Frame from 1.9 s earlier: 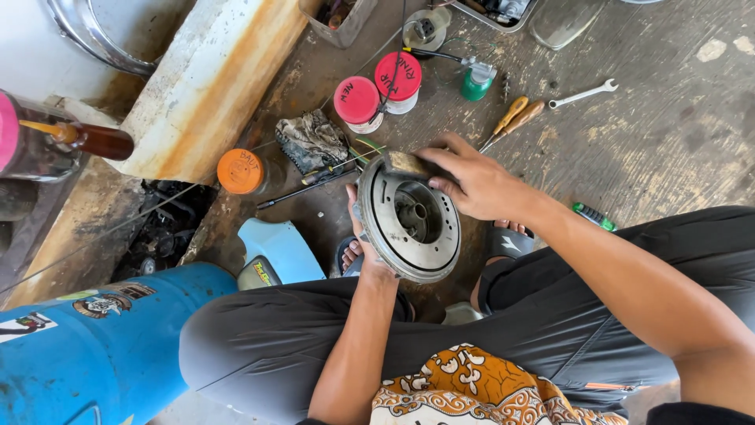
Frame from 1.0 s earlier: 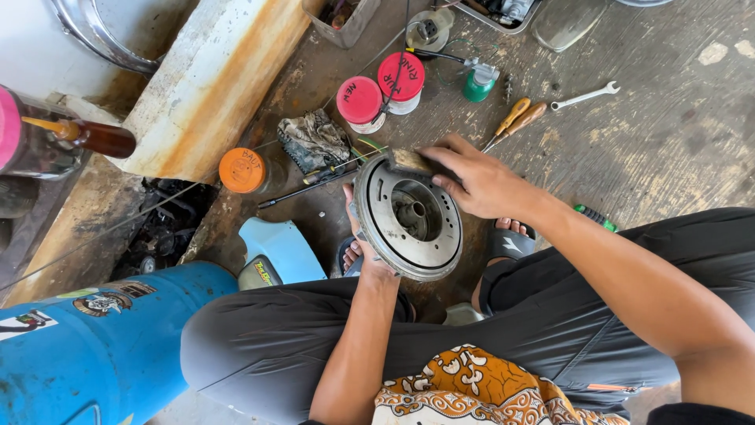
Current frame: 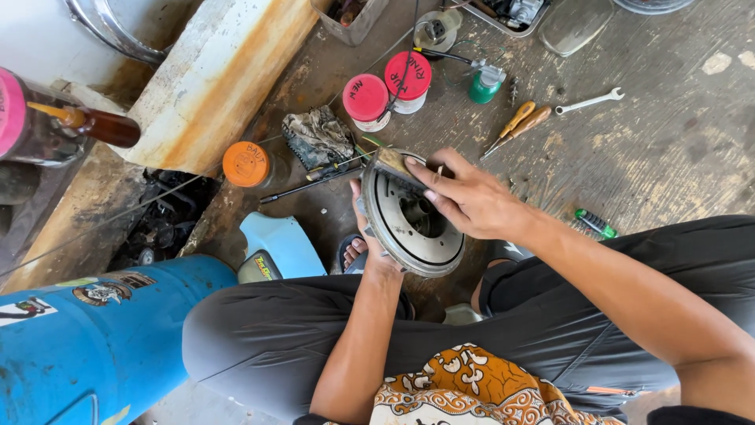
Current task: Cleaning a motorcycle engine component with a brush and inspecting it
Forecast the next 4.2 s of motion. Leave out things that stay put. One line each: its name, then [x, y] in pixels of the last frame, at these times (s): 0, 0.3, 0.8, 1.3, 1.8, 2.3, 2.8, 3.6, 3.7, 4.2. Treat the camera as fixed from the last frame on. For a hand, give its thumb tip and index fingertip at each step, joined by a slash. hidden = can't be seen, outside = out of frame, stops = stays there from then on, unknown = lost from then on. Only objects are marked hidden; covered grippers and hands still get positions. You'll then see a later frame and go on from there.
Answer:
round finned metal pulley: [410, 215] [409, 214] [416, 227] [402, 202] [393, 198] [451, 171] [450, 176] [388, 183] [390, 185] [385, 181]
wooden-handled brush: [410, 174] [406, 192] [414, 182] [432, 205] [414, 199] [511, 146] [523, 134] [440, 148] [433, 153] [416, 178]
left hand: [363, 177]/[408, 172] [361, 175]/[406, 170] [357, 180]/[403, 173] [343, 176]/[396, 163] [340, 172]/[403, 164] [378, 161]/[422, 157] [346, 169]/[403, 157] [366, 164]/[379, 167] [366, 162]/[380, 166] [343, 163]/[367, 164]
right hand: [433, 186]/[411, 161] [431, 205]/[406, 179] [437, 209]/[412, 182] [416, 227]/[415, 185] [413, 250]/[415, 183] [454, 192]/[472, 129] [503, 142]/[499, 116] [444, 172]/[438, 133] [441, 174]/[433, 139] [427, 189]/[418, 162]

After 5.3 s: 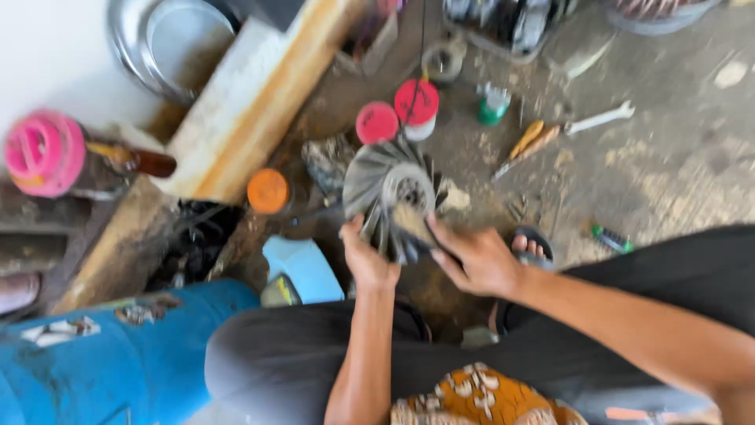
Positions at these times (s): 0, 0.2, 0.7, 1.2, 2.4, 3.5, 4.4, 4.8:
round finned metal pulley: [393, 198] [396, 200] [372, 198] [381, 200] [396, 208] [398, 211] [402, 207] [394, 205]
wooden-handled brush: [425, 233] [416, 231] [433, 207] [441, 197] [433, 187] [448, 174] [434, 174] [435, 188]
left hand: [352, 211]/[372, 205] [353, 210]/[370, 203] [324, 213]/[342, 200] [335, 218]/[351, 203] [358, 224]/[375, 215] [362, 230]/[373, 216] [355, 228]/[370, 210] [344, 223]/[359, 204]
right hand: [440, 248]/[422, 212] [432, 243]/[417, 210] [446, 226]/[428, 197] [451, 221]/[437, 192] [451, 217]/[440, 181] [459, 205]/[449, 171] [454, 201]/[437, 165] [454, 210]/[436, 178]

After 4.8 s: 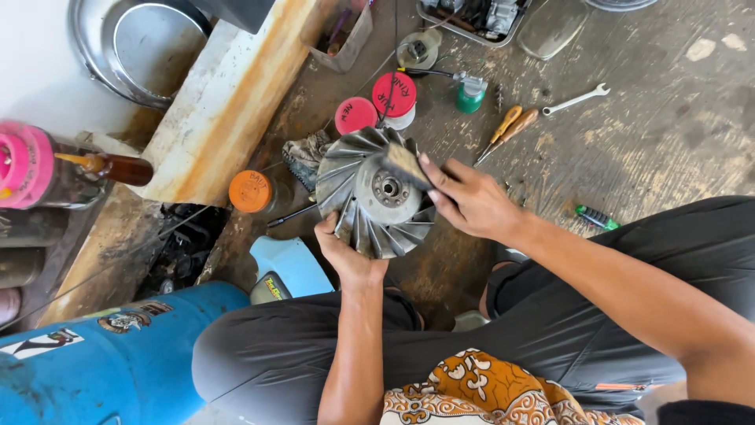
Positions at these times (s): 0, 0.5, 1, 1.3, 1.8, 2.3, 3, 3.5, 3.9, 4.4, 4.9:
round finned metal pulley: [377, 192] [375, 189] [366, 192] [362, 188] [368, 177] [369, 183] [366, 188] [369, 190] [374, 194] [377, 190] [394, 195]
wooden-handled brush: [418, 172] [415, 180] [429, 214] [429, 214] [414, 157] [471, 174] [421, 216] [417, 218] [414, 218] [455, 160] [445, 177]
left hand: [328, 213]/[342, 193] [324, 210]/[342, 186] [323, 205]/[338, 183] [319, 204]/[334, 184] [322, 214]/[336, 192] [315, 210]/[331, 184] [326, 206]/[338, 188] [333, 203]/[349, 191] [338, 200]/[357, 189] [332, 193]/[353, 183] [349, 186]/[375, 187]
right hand: [437, 193]/[418, 162] [438, 200]/[417, 174] [444, 229]/[425, 214] [444, 230]/[425, 214] [437, 189]/[417, 163] [475, 194]/[471, 159] [427, 239]/[436, 212] [422, 240]/[429, 224] [419, 238]/[426, 221] [462, 175]/[469, 152] [452, 188]/[443, 160]

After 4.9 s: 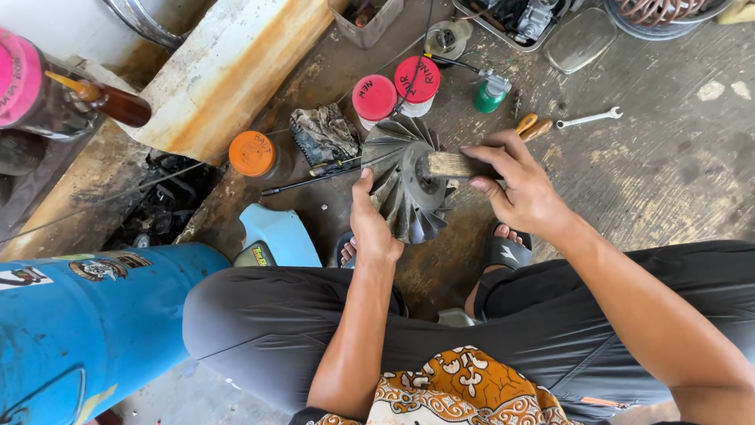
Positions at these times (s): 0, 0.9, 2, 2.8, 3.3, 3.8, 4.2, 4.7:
round finned metal pulley: [408, 178] [422, 198] [424, 198] [426, 210] [418, 208] [411, 201] [419, 209] [408, 198]
wooden-handled brush: [465, 166] [450, 188] [470, 162] [440, 163] [448, 163] [449, 164] [440, 155] [500, 128]
left hand: [364, 161]/[388, 167] [384, 161]/[410, 169] [407, 179]/[412, 197] [407, 184]/[417, 196] [400, 196]/[406, 194] [398, 193]/[403, 188] [399, 196]/[406, 190] [384, 199]/[394, 190]
right hand: [470, 179]/[465, 150] [461, 192]/[461, 174] [466, 177]/[472, 147] [448, 178]/[451, 154] [451, 179]/[458, 154] [454, 178]/[457, 153] [449, 173]/[452, 147] [499, 126]/[500, 107]

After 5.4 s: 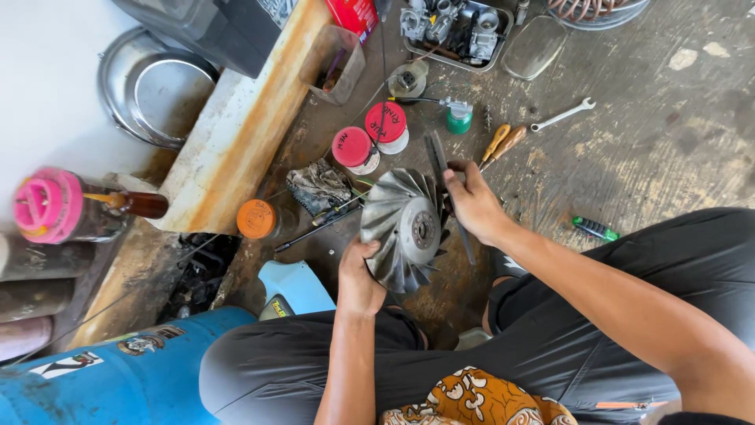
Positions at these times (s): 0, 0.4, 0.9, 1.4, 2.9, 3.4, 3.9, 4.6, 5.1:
round finned metal pulley: [402, 230] [398, 242] [382, 240] [393, 243] [381, 244] [380, 235] [372, 247] [387, 241] [372, 238]
wooden-handled brush: [448, 189] [429, 185] [418, 211] [436, 203] [427, 201] [421, 195] [404, 197] [455, 174] [415, 200]
left hand: [376, 234]/[384, 215] [374, 216]/[384, 220] [373, 238]/[381, 236] [398, 256]/[397, 249] [381, 249]/[383, 261] [373, 243]/[380, 254] [365, 238]/[370, 250] [370, 253]/[379, 261] [360, 260]/[364, 242]
right hand: [444, 171]/[444, 167] [425, 179]/[426, 168] [429, 226]/[419, 190] [447, 226]/[447, 196] [436, 226]/[434, 196] [433, 218]/[429, 194] [424, 216]/[415, 190] [446, 186]/[454, 148] [430, 228]/[424, 203]

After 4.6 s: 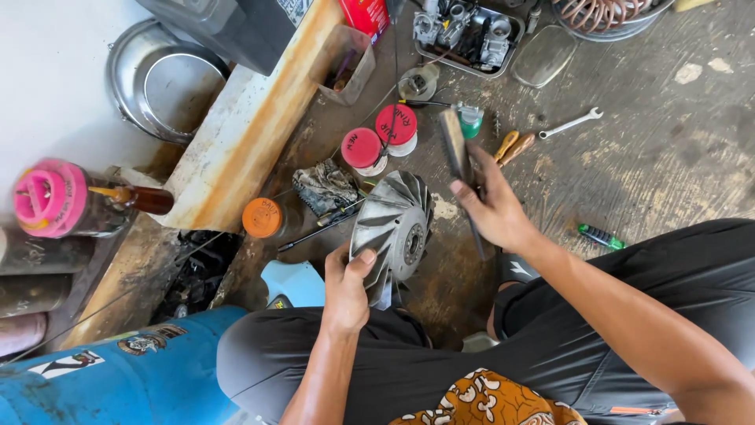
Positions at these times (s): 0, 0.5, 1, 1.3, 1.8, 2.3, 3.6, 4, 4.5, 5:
round finned metal pulley: [392, 236] [377, 234] [378, 233] [372, 230] [375, 236] [373, 235] [389, 230] stops
wooden-handled brush: [461, 171] [421, 197] [412, 189] [412, 200] [465, 151] [439, 180] [446, 167] [406, 183] [400, 182] [471, 122]
left hand: [375, 248]/[383, 256] [364, 255]/[369, 238] [363, 240]/[369, 247] [361, 236]/[364, 248] [355, 254]/[362, 245] [343, 249]/[355, 251] [355, 236]/[380, 248] [355, 241]/[373, 234] [352, 225]/[370, 253] [347, 248]/[367, 241]
right hand: [453, 183]/[461, 146] [435, 226]/[430, 200] [429, 225]/[422, 203] [426, 227]/[417, 207] [465, 179]/[470, 147] [446, 186]/[437, 173] [455, 192]/[452, 160] [426, 218]/[425, 201] [421, 214]/[419, 205] [469, 162]/[483, 134]

